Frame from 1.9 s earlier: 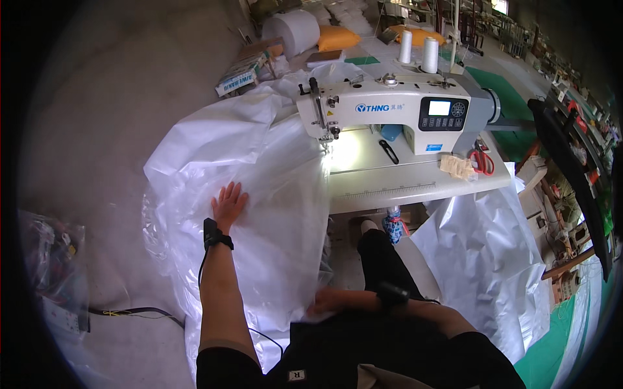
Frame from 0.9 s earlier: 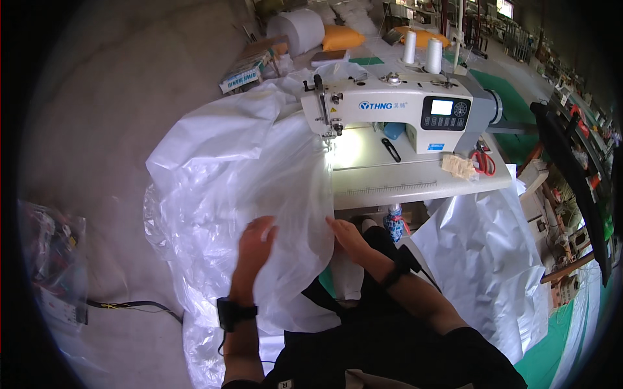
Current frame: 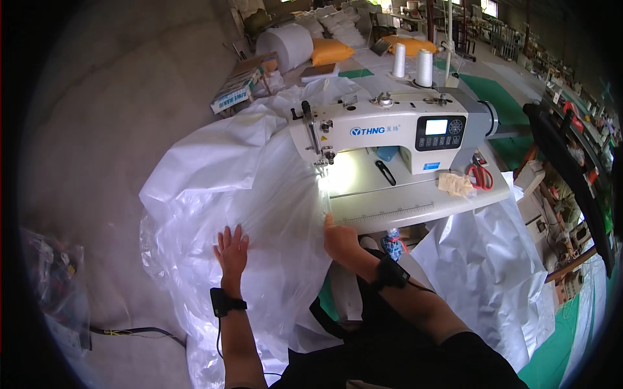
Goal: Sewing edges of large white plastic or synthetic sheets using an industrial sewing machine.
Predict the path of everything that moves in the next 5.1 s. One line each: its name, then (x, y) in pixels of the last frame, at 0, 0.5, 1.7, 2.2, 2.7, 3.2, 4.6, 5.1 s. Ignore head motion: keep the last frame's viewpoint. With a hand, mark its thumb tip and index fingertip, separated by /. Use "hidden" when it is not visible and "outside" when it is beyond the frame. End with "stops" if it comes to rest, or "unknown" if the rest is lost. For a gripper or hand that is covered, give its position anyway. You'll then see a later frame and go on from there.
large white sheet with translucent plastic layer: (238, 224) (239, 208) (244, 247) (247, 238) (244, 233) (235, 223) (238, 229) (245, 230)
left hand: (247, 239)/(239, 227) (243, 211)/(233, 199) (323, 292)/(316, 283) (324, 276)/(320, 273) (336, 292)/(331, 289) (266, 286)/(255, 278) (311, 264)/(305, 259) (325, 269)/(319, 264)
right hand: (329, 236)/(331, 216) (330, 206)/(332, 192) (356, 284)/(348, 285) (349, 277)/(343, 280) (338, 251)/(340, 230) (326, 224)/(328, 206) (347, 270)/(342, 268) (355, 268)/(348, 267)

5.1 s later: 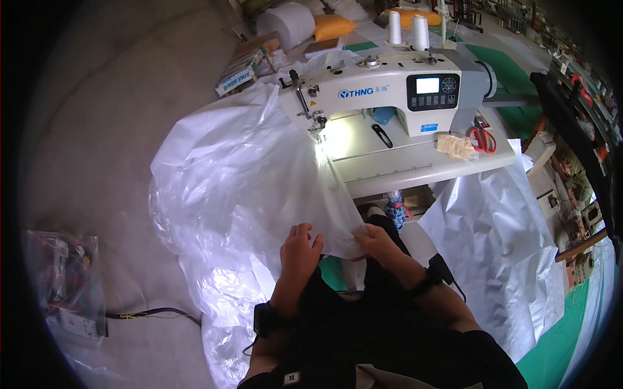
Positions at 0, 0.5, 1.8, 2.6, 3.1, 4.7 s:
large white sheet with translucent plastic layer: (241, 199) (236, 199) (245, 205) (243, 209) (232, 203) (239, 212)
left hand: (320, 234)/(314, 230) (333, 231)/(327, 228) (302, 286)/(298, 271) (316, 267)/(315, 254) (203, 248)/(205, 236) (328, 247)/(326, 238)
right hand: (352, 234)/(346, 233) (351, 234)/(346, 234) (355, 229)/(346, 228) (353, 252)/(346, 252) (362, 193)/(352, 187) (344, 241)/(334, 240)

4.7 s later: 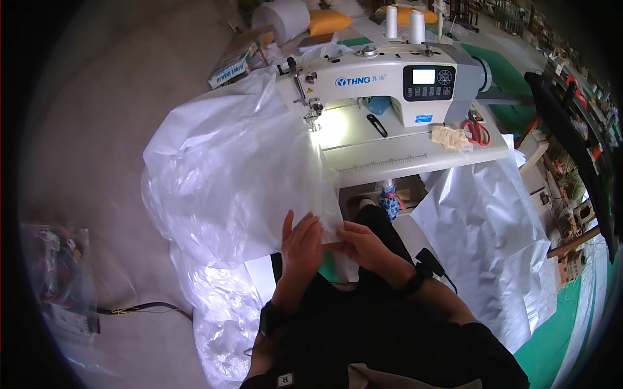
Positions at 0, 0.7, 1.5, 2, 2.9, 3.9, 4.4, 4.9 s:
large white sheet with translucent plastic layer: (236, 194) (238, 192) (237, 191) (236, 188) (236, 184) (228, 166) (225, 153) (222, 150)
left hand: (325, 232)/(323, 222) (339, 251)/(319, 218) (321, 248)/(324, 234) (338, 248)/(341, 235) (293, 235)/(287, 221) (215, 209)/(215, 196) (225, 178)/(226, 176) (222, 176)/(222, 178)
right hand: (341, 227)/(330, 226) (336, 232)/(328, 229) (340, 229)/(330, 221) (335, 222)/(332, 223) (345, 215)/(335, 212) (327, 198)/(325, 182) (327, 163)/(326, 151) (324, 154)/(325, 147)

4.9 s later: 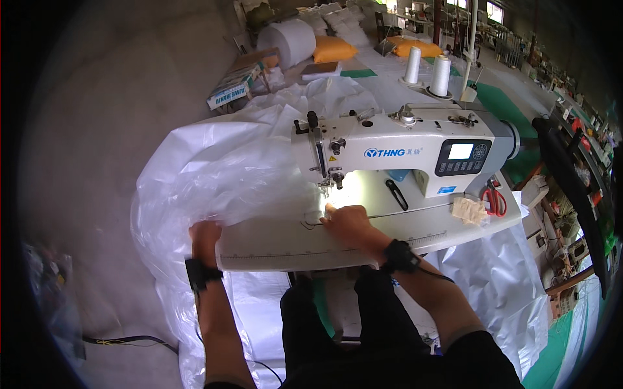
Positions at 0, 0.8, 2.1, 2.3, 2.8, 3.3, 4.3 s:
large white sheet with translucent plastic layer: (216, 199) (219, 194) (216, 194) (220, 195) (217, 196) (203, 228) (249, 243)
left hand: (214, 225)/(214, 226) (317, 205)/(316, 199) (323, 197)/(317, 198) (324, 200)/(315, 201) (318, 195)/(307, 195) (277, 218)/(275, 216) (209, 215)/(222, 207)
right hand: (334, 219)/(335, 210) (329, 199)/(336, 200) (336, 208)/(332, 201) (338, 207)/(337, 204) (339, 205)/(340, 205) (313, 276)/(306, 267) (433, 330)/(415, 320)

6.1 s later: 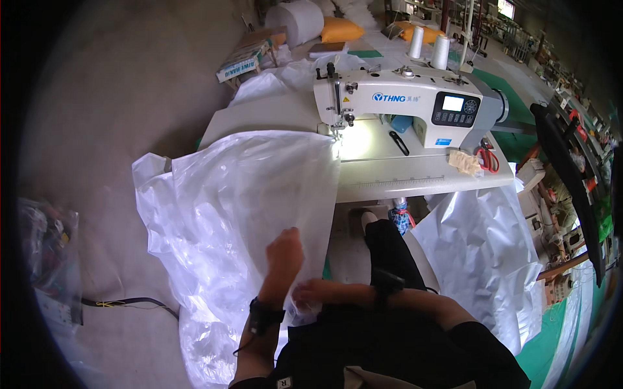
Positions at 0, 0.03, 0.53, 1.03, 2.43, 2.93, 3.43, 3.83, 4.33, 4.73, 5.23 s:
large white sheet with translucent plastic layer: (243, 229) (244, 227) (243, 229) (248, 228) (252, 232) (252, 230) (252, 229) (257, 224) (246, 224) (252, 218) (253, 202)
left hand: (302, 240)/(298, 242) (294, 238)/(291, 240) (297, 251)/(290, 244) (307, 285)/(309, 277) (328, 231)/(319, 229) (326, 223)/(321, 221) (343, 241)/(336, 239) (235, 198)/(226, 193) (334, 168)/(340, 162) (289, 192)/(287, 179) (266, 166)/(259, 154)
right hand: (296, 296)/(297, 299) (298, 295)/(300, 297) (319, 247)/(315, 249) (304, 326)/(300, 323) (330, 221)/(329, 227) (338, 222)/(340, 227) (339, 212)/(337, 222) (338, 211)/(339, 217) (349, 217)/(353, 197) (347, 220)/(349, 200) (347, 181)/(347, 170)

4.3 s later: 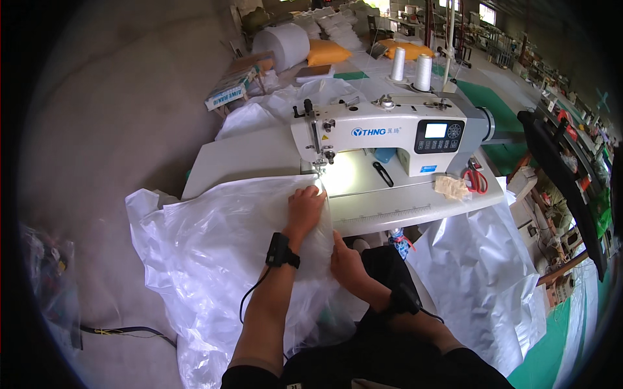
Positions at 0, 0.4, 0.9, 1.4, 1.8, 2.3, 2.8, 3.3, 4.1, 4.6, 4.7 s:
large white sheet with translucent plastic layer: (234, 263) (239, 257) (240, 240) (233, 238) (225, 252) (222, 258) (219, 252) (220, 256) (221, 260) (226, 275) (232, 271)
left hand: (317, 204)/(323, 197) (274, 229)/(271, 217) (250, 203)/(243, 191) (254, 221)/(246, 211) (270, 294)/(267, 291) (286, 296)/(280, 295) (283, 282)/(273, 282) (263, 287)/(255, 271) (277, 319)/(266, 310) (310, 346)/(303, 344) (317, 346)/(311, 342)
right hand: (334, 253)/(337, 233) (333, 254)/(333, 234) (331, 216)/(330, 205) (327, 249)/(329, 258) (307, 290)/(306, 298) (295, 305)/(291, 309) (267, 301)/(265, 300) (296, 296)/(299, 298) (299, 276)/(294, 270) (306, 318)/(303, 317) (306, 315)/(303, 313)

